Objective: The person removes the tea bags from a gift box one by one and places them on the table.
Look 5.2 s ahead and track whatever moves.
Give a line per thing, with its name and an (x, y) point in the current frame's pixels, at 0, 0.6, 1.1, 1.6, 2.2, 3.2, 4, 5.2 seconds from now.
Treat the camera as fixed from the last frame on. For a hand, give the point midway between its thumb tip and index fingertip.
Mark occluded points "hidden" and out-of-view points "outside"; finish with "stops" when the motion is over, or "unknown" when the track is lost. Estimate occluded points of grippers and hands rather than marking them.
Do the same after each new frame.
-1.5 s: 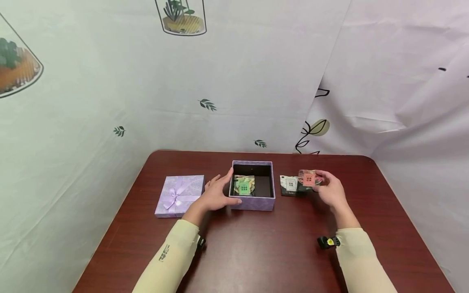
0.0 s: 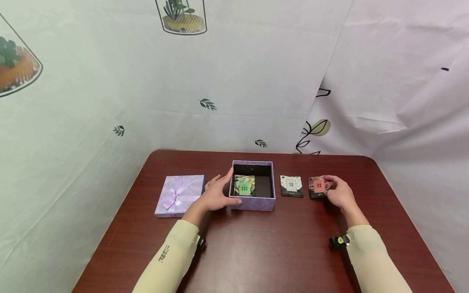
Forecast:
right hand: (324, 186) (324, 190) (326, 190) (326, 186) (316, 176) (300, 170) (279, 169) (249, 179)

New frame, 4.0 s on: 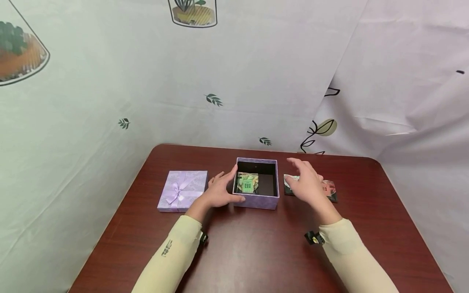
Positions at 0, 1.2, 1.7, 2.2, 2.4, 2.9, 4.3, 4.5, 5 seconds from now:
right hand: (285, 168) (253, 177) (249, 181) (245, 185) (246, 186) (245, 186) (247, 178) (248, 176) (250, 172)

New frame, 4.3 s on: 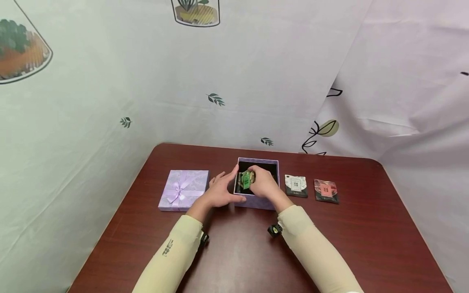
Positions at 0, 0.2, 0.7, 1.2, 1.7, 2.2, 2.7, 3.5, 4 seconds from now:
green tea bag packet: (247, 181) (247, 180) (250, 176) (255, 174) (263, 172) (269, 172) (277, 172) (290, 173) (301, 175)
right hand: (248, 178) (249, 176) (251, 172) (256, 171) (267, 169) (273, 170) (283, 170) (296, 173) (308, 175)

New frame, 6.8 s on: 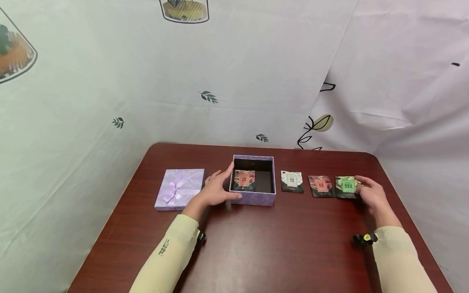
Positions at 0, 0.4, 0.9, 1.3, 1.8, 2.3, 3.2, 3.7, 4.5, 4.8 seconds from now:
right hand: (358, 185) (360, 186) (360, 190) (362, 189) (354, 177) (342, 170) (314, 164) (296, 162) (268, 167) (259, 169)

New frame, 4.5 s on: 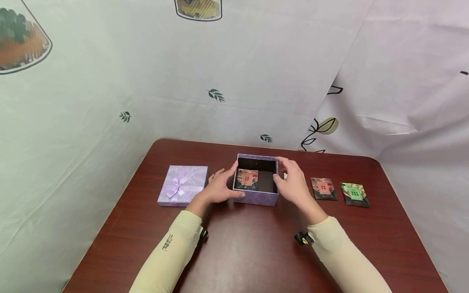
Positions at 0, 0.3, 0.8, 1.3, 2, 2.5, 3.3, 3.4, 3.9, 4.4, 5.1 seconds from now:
red tea bag packet: (248, 180) (248, 180) (248, 180) (248, 180) (247, 179) (247, 179) (246, 177) (246, 176) (245, 174) (247, 171) (254, 166)
right hand: (273, 166) (264, 168) (251, 172) (248, 175) (244, 179) (244, 179) (242, 176) (242, 176) (242, 175) (246, 171) (256, 166)

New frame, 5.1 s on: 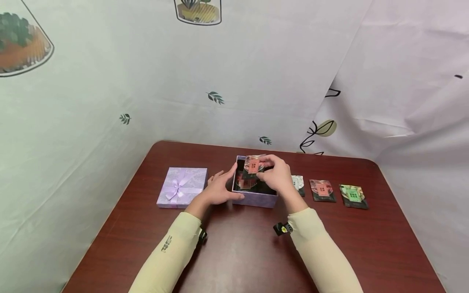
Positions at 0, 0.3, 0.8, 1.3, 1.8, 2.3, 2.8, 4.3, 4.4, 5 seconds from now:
red tea bag packet: (253, 168) (257, 167) (263, 172) (268, 177) (273, 181) (280, 187) (289, 193) (294, 218) stops
right hand: (255, 168) (259, 169) (268, 175) (273, 179) (278, 185) (286, 191) (295, 197) (299, 223) (299, 223) (302, 210)

